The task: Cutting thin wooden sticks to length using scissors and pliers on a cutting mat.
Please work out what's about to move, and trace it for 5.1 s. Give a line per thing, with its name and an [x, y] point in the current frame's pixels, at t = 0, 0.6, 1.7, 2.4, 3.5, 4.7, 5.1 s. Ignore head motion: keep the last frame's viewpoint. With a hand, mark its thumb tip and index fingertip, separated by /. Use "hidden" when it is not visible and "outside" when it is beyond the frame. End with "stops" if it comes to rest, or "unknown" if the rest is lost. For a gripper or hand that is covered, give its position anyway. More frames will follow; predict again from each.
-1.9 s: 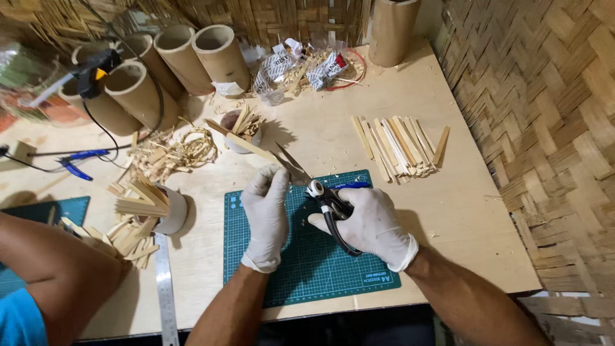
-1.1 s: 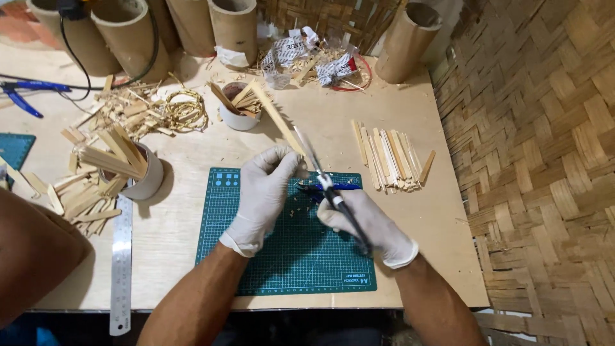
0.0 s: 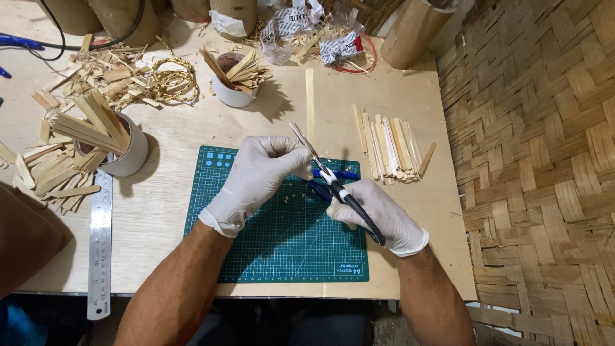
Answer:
black and white scissors: [335, 185] [333, 185] [365, 148] [360, 152] [377, 160] [386, 158] [407, 163]
thin flat wooden stick: [310, 108] [308, 104] [292, 115] [299, 124] [288, 144] [316, 166] [327, 181]
left hand: [321, 152]/[317, 162] [318, 148]/[316, 157] [313, 152]/[310, 150] [322, 159]/[320, 160] [325, 154]/[319, 153] [332, 170]/[336, 153] [338, 191]/[350, 168]
right hand: [321, 209]/[341, 223] [318, 211]/[339, 224] [313, 157]/[330, 150] [320, 158]/[332, 158] [326, 159]/[346, 156] [344, 150]/[356, 153] [365, 151]/[378, 156]

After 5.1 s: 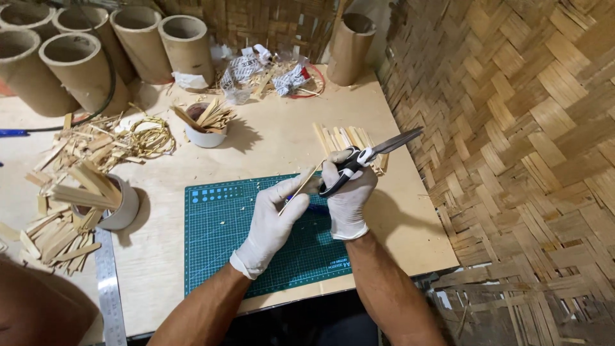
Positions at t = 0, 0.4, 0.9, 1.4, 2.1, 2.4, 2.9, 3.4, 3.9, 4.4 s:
black and white scissors: [361, 160] [343, 167] [304, 163] [274, 233] stops
blue-handled cutting pliers: [309, 204] [309, 204] [309, 204] [309, 204] [310, 174] [314, 162] [309, 162] [309, 161] [307, 162] [327, 156]
thin flat wooden stick: [299, 189] [287, 174] [232, 156] [227, 149] [248, 162] [251, 166] [257, 169] [260, 170] [259, 171] [258, 160]
left hand: [308, 194]/[314, 173] [291, 171]/[310, 167] [231, 149]/[254, 142] [236, 147]/[229, 138] [256, 160]/[253, 164] [257, 161]/[251, 167] [265, 166]/[259, 171] [267, 164]/[262, 169] [268, 167]/[262, 169] [262, 159]/[256, 165]
right hand: [326, 158]/[337, 160] [307, 164]/[321, 159] [300, 180]/[314, 173] [295, 246]/[292, 225] [319, 186]/[308, 169] [303, 174]/[315, 148] [302, 172]/[315, 149] [304, 172]/[315, 148] [301, 167]/[310, 153] [313, 163]/[320, 150]

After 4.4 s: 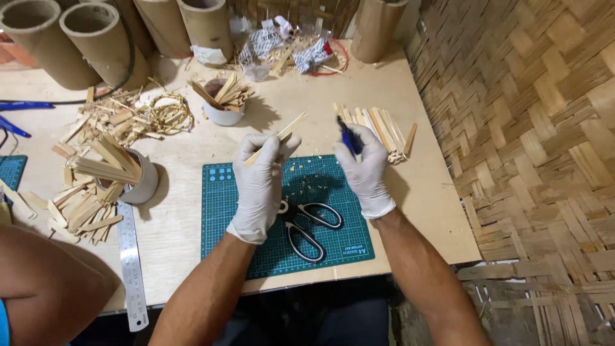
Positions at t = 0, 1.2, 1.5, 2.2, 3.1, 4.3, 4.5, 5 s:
blue-handled cutting pliers: [349, 136] [366, 137] [353, 139] [331, 150] [332, 154] [363, 162] [325, 186] [334, 191]
thin flat wooden stick: [276, 138] [338, 156] [320, 148] [93, 149] hidden hidden hidden hidden
left hand: [280, 138]/[273, 145] [342, 177]/[336, 168] [324, 163]/[320, 156] [99, 161]/[96, 156] [80, 166]/[65, 158] [263, 143]/[263, 126] [260, 140]/[260, 124] [274, 139]/[275, 126]
right hand: [332, 144]/[341, 130] [343, 151]/[353, 132] [331, 149]/[337, 135] [322, 156]/[326, 140] [323, 160]/[325, 145] [348, 178]/[356, 170] [313, 202]/[333, 177] [360, 165]/[364, 156]

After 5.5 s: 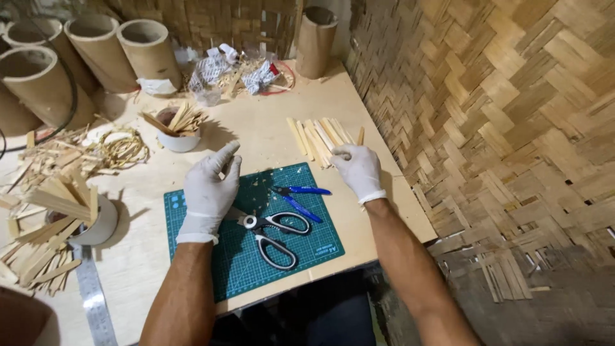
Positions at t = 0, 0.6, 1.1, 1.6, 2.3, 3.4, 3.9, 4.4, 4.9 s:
black and white scissors: [257, 227] [257, 227] [257, 227] [257, 227] [257, 227] [263, 226] [289, 204] [314, 199] [298, 199]
thin flat wooden stick: hidden [331, 145] [326, 151] [326, 148] [295, 276] [222, 265] [200, 219] [229, 136] [239, 143]
left hand: [236, 159]/[235, 144] [252, 168]/[253, 151] [245, 168]/[246, 152] [257, 171]/[260, 155] [302, 277]/[304, 271] [237, 274]/[236, 263] [209, 215]/[212, 221] [248, 140]/[254, 154] [249, 148]/[251, 160]
right hand: [332, 158]/[333, 152] [339, 149]/[339, 146] [338, 166]/[342, 159] [337, 158]/[338, 157] [306, 285]/[308, 280] [281, 257]/[286, 226] [300, 243]/[296, 227] [292, 239]/[300, 237] [286, 221]/[283, 227]

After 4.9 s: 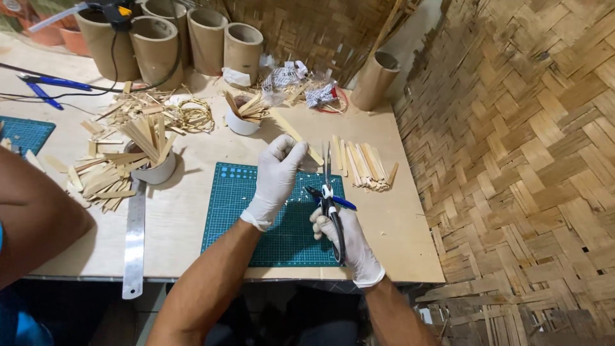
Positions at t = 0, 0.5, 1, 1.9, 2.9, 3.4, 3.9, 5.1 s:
black and white scissors: [329, 200] [329, 204] [330, 202] [334, 199] [332, 197] [332, 196] [320, 198] [321, 214]
thin flat wooden stick: [296, 136] [300, 140] [300, 141] [304, 142] [301, 141] [305, 143] [295, 137] [272, 124]
left hand: [303, 144]/[301, 154] [310, 150]/[307, 159] [309, 150]/[307, 159] [323, 163]/[323, 174] [321, 162]/[323, 173] [319, 167]/[318, 156] [314, 165]/[319, 163] [288, 143]/[278, 150]
right hand: [314, 214]/[308, 220] [314, 220]/[313, 227] [314, 220]/[317, 227] [319, 212]/[320, 221] [319, 214]/[327, 224] [322, 210]/[322, 226] [312, 214]/[305, 227] [320, 235]/[311, 240]

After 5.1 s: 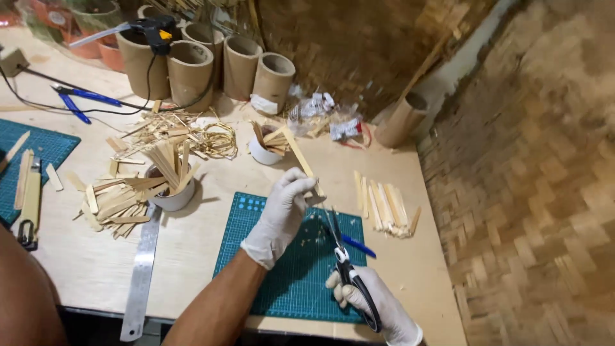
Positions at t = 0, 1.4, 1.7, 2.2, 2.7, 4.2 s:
black and white scissors: [344, 261] [343, 237] [341, 233] [341, 229] [350, 229] [305, 234]
thin flat wooden stick: [301, 160] [305, 158] [304, 154] [319, 160] [320, 164] [323, 172]
left hand: [316, 181]/[304, 187] [307, 179]/[319, 172] [310, 182]/[318, 169] [319, 195]/[327, 185] [314, 185]/[328, 190] [336, 195]/[321, 204]
right hand: [342, 286]/[328, 287] [342, 258]/[342, 281] [340, 252]/[339, 276] [334, 252]/[332, 263] [348, 248]/[342, 269] [310, 240]/[311, 256]

